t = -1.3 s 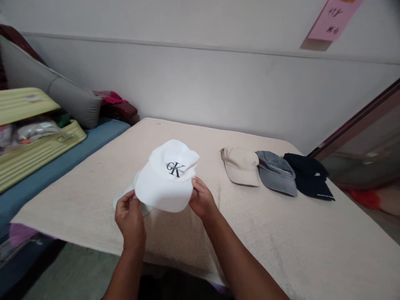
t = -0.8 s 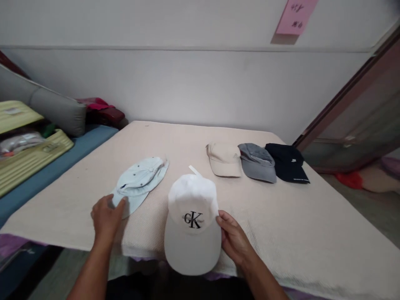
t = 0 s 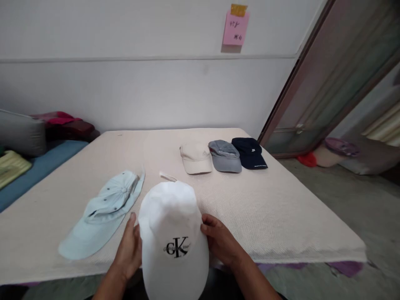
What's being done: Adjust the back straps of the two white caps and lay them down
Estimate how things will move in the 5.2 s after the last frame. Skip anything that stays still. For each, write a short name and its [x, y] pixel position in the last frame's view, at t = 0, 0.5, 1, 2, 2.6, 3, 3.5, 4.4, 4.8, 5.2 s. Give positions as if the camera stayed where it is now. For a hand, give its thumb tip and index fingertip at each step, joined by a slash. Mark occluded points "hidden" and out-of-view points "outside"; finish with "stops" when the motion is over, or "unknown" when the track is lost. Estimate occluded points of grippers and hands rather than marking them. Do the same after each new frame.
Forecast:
white CK logo cap: [174, 240] [191, 249] [194, 263] [190, 265] [187, 269] [187, 268] [188, 273] stops
left hand: [141, 216]/[150, 217] [170, 252]/[178, 226] [180, 232]/[186, 225] unknown
right hand: [202, 227]/[199, 222] [221, 227]/[210, 216] [212, 231]/[208, 229] [195, 216]/[197, 223] [194, 225]/[196, 231] [195, 225]/[198, 230] [194, 231]/[194, 237] [190, 231]/[194, 234] [189, 234]/[190, 235] [193, 230]/[198, 234]

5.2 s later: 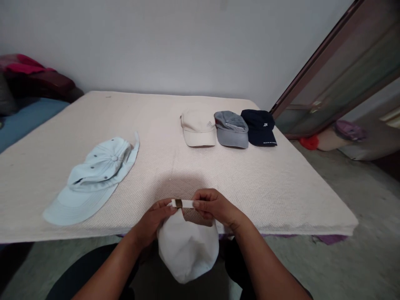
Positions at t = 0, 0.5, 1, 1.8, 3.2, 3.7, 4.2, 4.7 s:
white CK logo cap: [188, 244] [187, 244] [188, 242] [189, 246] [189, 248] [189, 248] [187, 239] [166, 196]
left hand: [179, 208]/[183, 207] [176, 203]/[182, 209] [179, 206]/[182, 211] [183, 212]/[185, 212] [185, 219]/[189, 214] [184, 212]/[189, 214] [167, 197]/[168, 203] unknown
right hand: [193, 204]/[198, 209] [196, 201]/[196, 206] [193, 204]/[198, 207] [190, 209]/[194, 211] [188, 211]/[182, 207] [182, 214]/[181, 209] [192, 200]/[188, 199] [226, 213]/[217, 202]

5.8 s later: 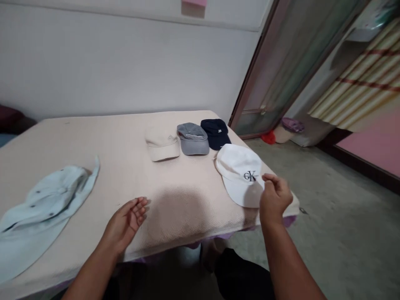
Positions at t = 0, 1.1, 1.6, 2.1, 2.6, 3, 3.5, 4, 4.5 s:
bluish-white Polo cap: [45, 212] [57, 215] [101, 208] [138, 219] [125, 255] [145, 265] [145, 265] [138, 271] [136, 269]
left hand: [140, 203]/[143, 199] outside [46, 246]/[43, 231] [86, 230]/[111, 224] [98, 245]/[115, 227] [118, 227]/[131, 231] [129, 238]/[140, 225] [129, 230]/[131, 230] [126, 233]/[127, 233]
right hand: [268, 182]/[264, 176] [124, 217]/[121, 221] [127, 194]/[116, 203] [146, 199]/[141, 197] [143, 241]/[135, 236] [157, 200]/[150, 211] [156, 203]/[152, 208] [145, 222]/[145, 223] [146, 217]/[148, 218]

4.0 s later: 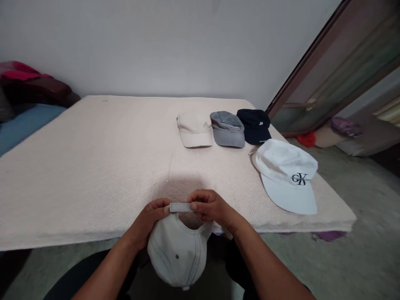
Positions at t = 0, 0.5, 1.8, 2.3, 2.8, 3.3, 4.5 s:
right hand: [191, 205]/[188, 206] [191, 201]/[191, 202] [184, 204]/[187, 207] [184, 204]/[187, 206] [183, 205]/[186, 208] [185, 204]/[187, 207] [181, 206]/[186, 212]

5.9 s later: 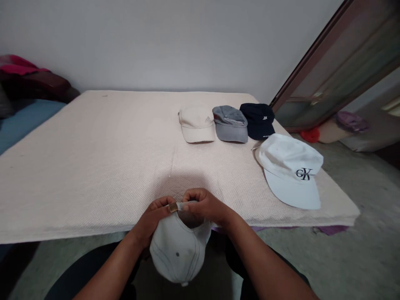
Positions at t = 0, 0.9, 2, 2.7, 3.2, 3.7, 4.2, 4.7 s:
bluish-white Polo cap: [179, 246] [180, 243] [179, 249] [183, 248] [188, 253] [190, 255] [191, 257] [192, 260]
left hand: [176, 206]/[173, 209] [177, 207]/[175, 211] [177, 209]/[175, 212] [179, 206]/[179, 209] [184, 209]/[181, 211] [183, 208]/[180, 211] [185, 211]/[181, 214] [190, 214]/[185, 215]
right hand: [182, 207]/[187, 208] [183, 203]/[187, 204] [183, 207]/[188, 206] [185, 202]/[188, 205] [189, 205]/[192, 207] [197, 204]/[200, 209] [193, 208]/[199, 212] [191, 210]/[197, 217]

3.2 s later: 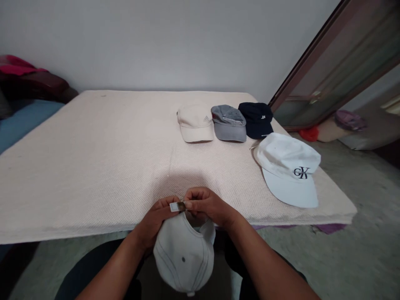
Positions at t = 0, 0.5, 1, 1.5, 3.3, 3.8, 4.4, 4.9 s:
bluish-white Polo cap: [184, 252] [186, 254] [187, 256] [188, 259] [240, 172] [232, 174] [241, 195] [241, 195]
left hand: [182, 208]/[179, 210] [180, 208]/[177, 211] [182, 211]/[178, 213] [187, 213]/[183, 214] [216, 165]/[216, 158] [204, 169]/[203, 166] [125, 187]/[89, 159] unknown
right hand: [186, 204]/[189, 206] [194, 203]/[197, 209] [190, 207]/[196, 212] [188, 210]/[194, 216] [262, 150]/[254, 145] [248, 164]/[244, 159] [164, 169]/[183, 131] [146, 181]/[174, 108]

